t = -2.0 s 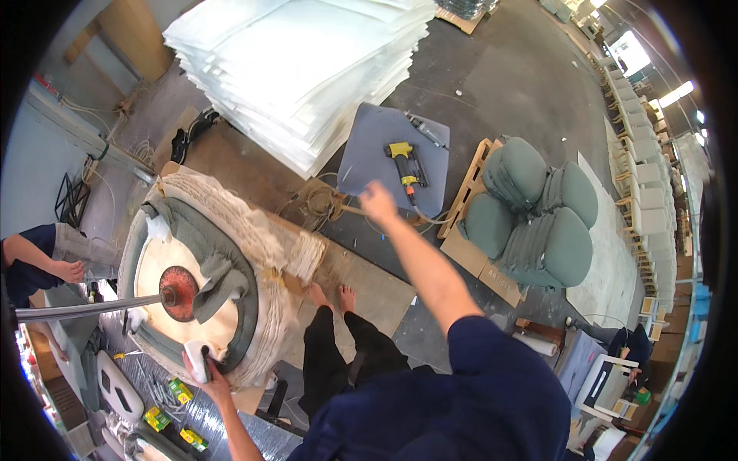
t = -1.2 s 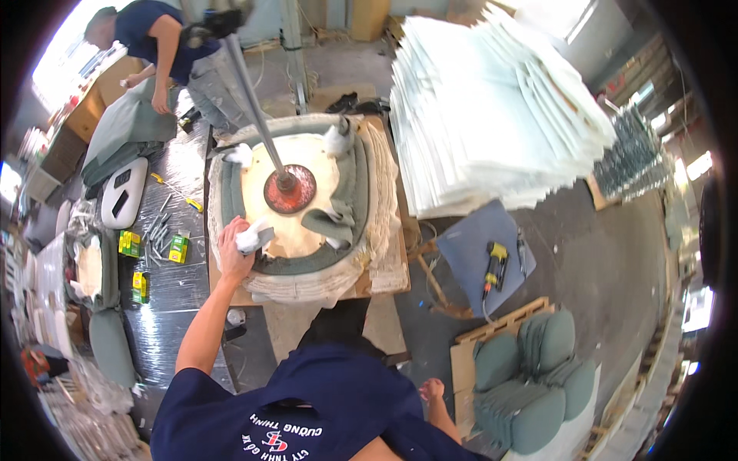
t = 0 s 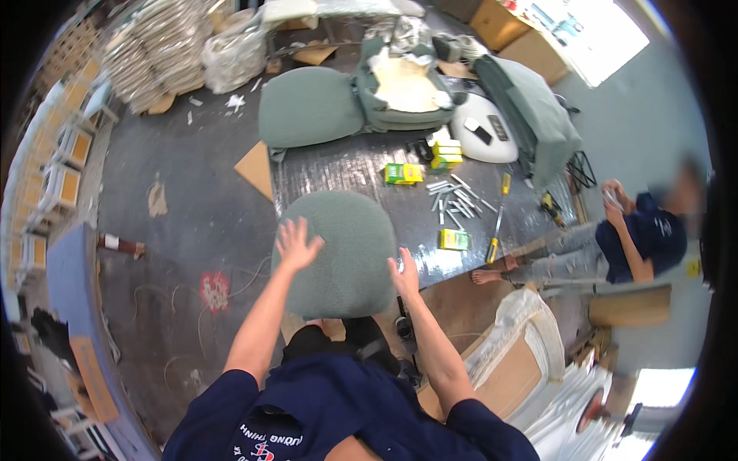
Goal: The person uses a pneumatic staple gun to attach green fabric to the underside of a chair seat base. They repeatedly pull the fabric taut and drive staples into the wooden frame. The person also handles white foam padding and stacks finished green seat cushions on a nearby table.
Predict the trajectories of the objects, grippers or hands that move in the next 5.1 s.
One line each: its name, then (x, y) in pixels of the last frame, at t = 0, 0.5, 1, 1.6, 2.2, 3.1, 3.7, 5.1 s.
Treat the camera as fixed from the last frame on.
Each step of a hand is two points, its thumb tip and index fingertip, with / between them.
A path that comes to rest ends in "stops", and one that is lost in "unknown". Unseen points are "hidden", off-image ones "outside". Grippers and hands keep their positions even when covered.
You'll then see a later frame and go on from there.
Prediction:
green upholstered seat cushion: (337, 254) (324, 260) (328, 256) (328, 256) (328, 248) (326, 259) (334, 219) (365, 213)
left hand: (320, 242)/(300, 219) (341, 270)/(302, 235) (341, 271)/(301, 243) (329, 206)/(329, 196) (292, 208)/(288, 200) (269, 303)/(268, 310) (260, 246)/(242, 227) (249, 277)/(248, 270)
right hand: (388, 261)/(403, 247) (346, 234)/(358, 202) (265, 237)/(269, 209) (336, 214)/(340, 200) (346, 209)/(358, 194) (379, 290)/(388, 285) (430, 227)/(431, 202) (386, 202)/(374, 208)

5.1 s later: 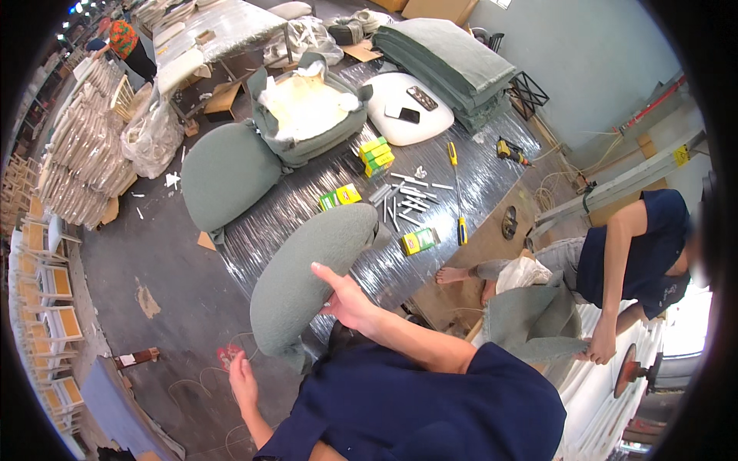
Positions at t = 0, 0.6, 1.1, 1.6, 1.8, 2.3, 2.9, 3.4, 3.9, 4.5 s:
green upholstered seat cushion: (309, 274) (313, 183) (292, 76) (308, 99) stops
green fabric sheet: (533, 328) (533, 328) (533, 328) (533, 328) (533, 328) (533, 328) (533, 328) (533, 328) (529, 362) (532, 360)
left hand: (244, 361)/(241, 353) (288, 398)/(290, 395) (282, 386)/(285, 383) (246, 354)/(261, 343) outside outside outside (533, 460)/(540, 447) (489, 321)/(496, 300) (485, 323)/(490, 302)
right hand: (316, 269)/(316, 264) (369, 187)/(357, 170) (331, 89)/(325, 89) (363, 310)/(360, 314) (364, 300)/(364, 304) (365, 312)/(360, 309) (425, 395)/(423, 386) (529, 399)/(530, 393) (530, 391)/(545, 389) (531, 391)/(546, 389)

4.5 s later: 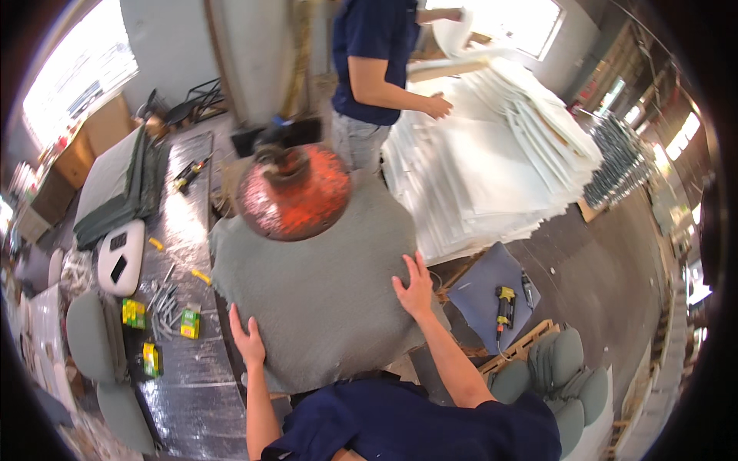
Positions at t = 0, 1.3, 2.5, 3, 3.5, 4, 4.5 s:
green fabric sheet: (323, 282) (324, 279) (331, 279) (295, 316) hidden hidden hidden
plywood seat board: hidden (489, 116) (489, 116) (378, 177) (309, 260) (305, 281) (312, 281)
white foam padding sheet: hidden (481, 140) (481, 140) (378, 187) (322, 279) (313, 298) (311, 291)
right hand: (395, 279)/(407, 256) (392, 285)/(405, 263) (439, 274)/(437, 266) (488, 233)/(457, 222) (454, 244)/(411, 233) (430, 275)/(406, 266) (403, 302)/(406, 287)

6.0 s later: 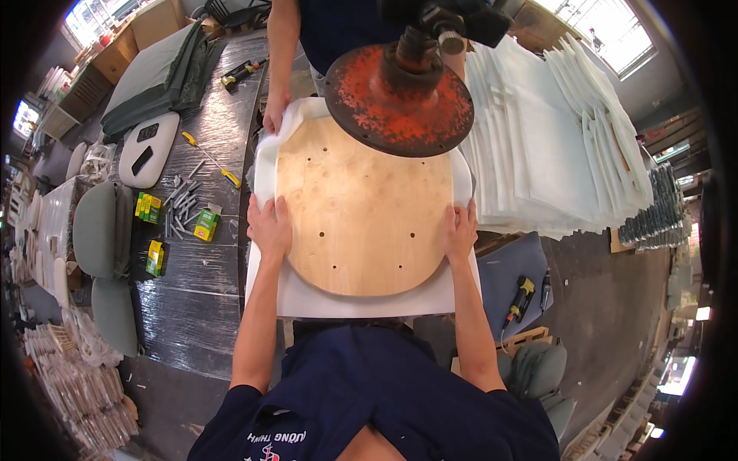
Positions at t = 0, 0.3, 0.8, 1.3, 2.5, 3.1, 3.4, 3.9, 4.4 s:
left hand: (281, 201)/(272, 199) (281, 204)/(272, 202) (280, 203)/(264, 198) (280, 204)/(265, 199) (280, 200)/(265, 194) (280, 200)/(265, 194) (281, 199)/(266, 193) (280, 202)/(261, 193) (335, 225)/(313, 198)
right hand: (448, 208)/(451, 209) (449, 208)/(452, 207) (447, 207)/(459, 202) (448, 207)/(460, 202) (446, 208)/(458, 206) (446, 209)/(458, 206) (446, 209)/(463, 204) (443, 209)/(467, 200) (404, 229)/(419, 202)

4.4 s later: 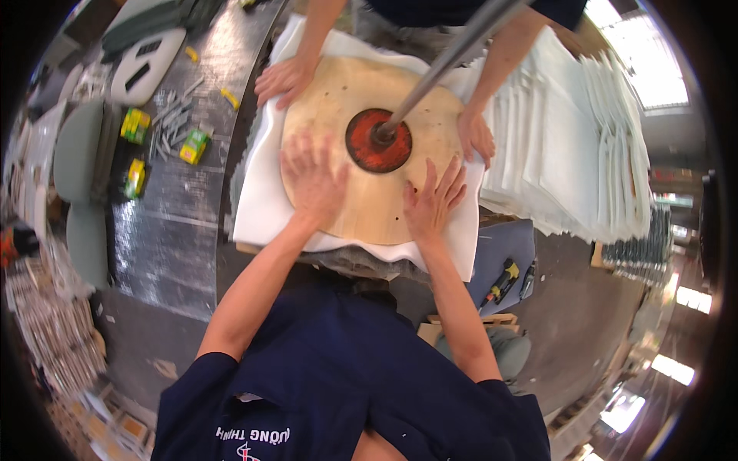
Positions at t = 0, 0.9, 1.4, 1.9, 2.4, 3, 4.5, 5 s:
green fabric sheet: (357, 263) (346, 258) (446, 192) (442, 204) (426, 215) (426, 224) (427, 210) (436, 213)
yellow and black pneumatic staple gun: (503, 282) (503, 282) (503, 282) (497, 282) (466, 259) (469, 256) (484, 207) (485, 206)
left hand: (339, 165)/(321, 131) (337, 206)/(342, 197) (432, 285)/(438, 266) (425, 264)/(427, 260) (422, 214)/(414, 216) (442, 205)/(437, 183) (421, 217)/(411, 226) (444, 189)/(429, 187)
right hand: (411, 184)/(434, 161) (412, 244)/(405, 239) (476, 293)/(481, 290) (491, 273)/(501, 277) (448, 278)/(460, 254) (461, 273)/(467, 259) (491, 225)/(478, 202) (484, 221)/(480, 206)

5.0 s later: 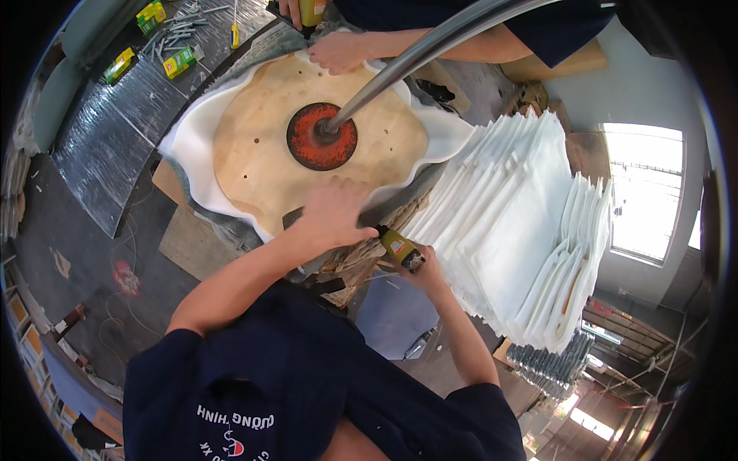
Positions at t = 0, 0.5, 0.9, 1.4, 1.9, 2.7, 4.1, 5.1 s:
green fabric sheet: (346, 230) (333, 243) (324, 241) (311, 229) (333, 228) (349, 202) (337, 210) (355, 204)
yellow and black pneumatic staple gun: (401, 249) (388, 239) (394, 223) (378, 206) (354, 298) (368, 260) (343, 282) (323, 273)
left hand: (366, 211)/(353, 203) (350, 215)/(345, 216) (352, 211)/(345, 212) (287, 249)/(274, 233) (327, 244)/(314, 244) (345, 164)/(336, 171) (312, 218)/(322, 213) (325, 210)/(333, 202)
right hand: (394, 264)/(397, 247) (389, 256)/(391, 231) (397, 238)/(395, 213) (377, 220)/(382, 205) (319, 305)/(338, 290) (305, 275)/(329, 271) (289, 289)/(309, 282) (288, 275)/(299, 270)

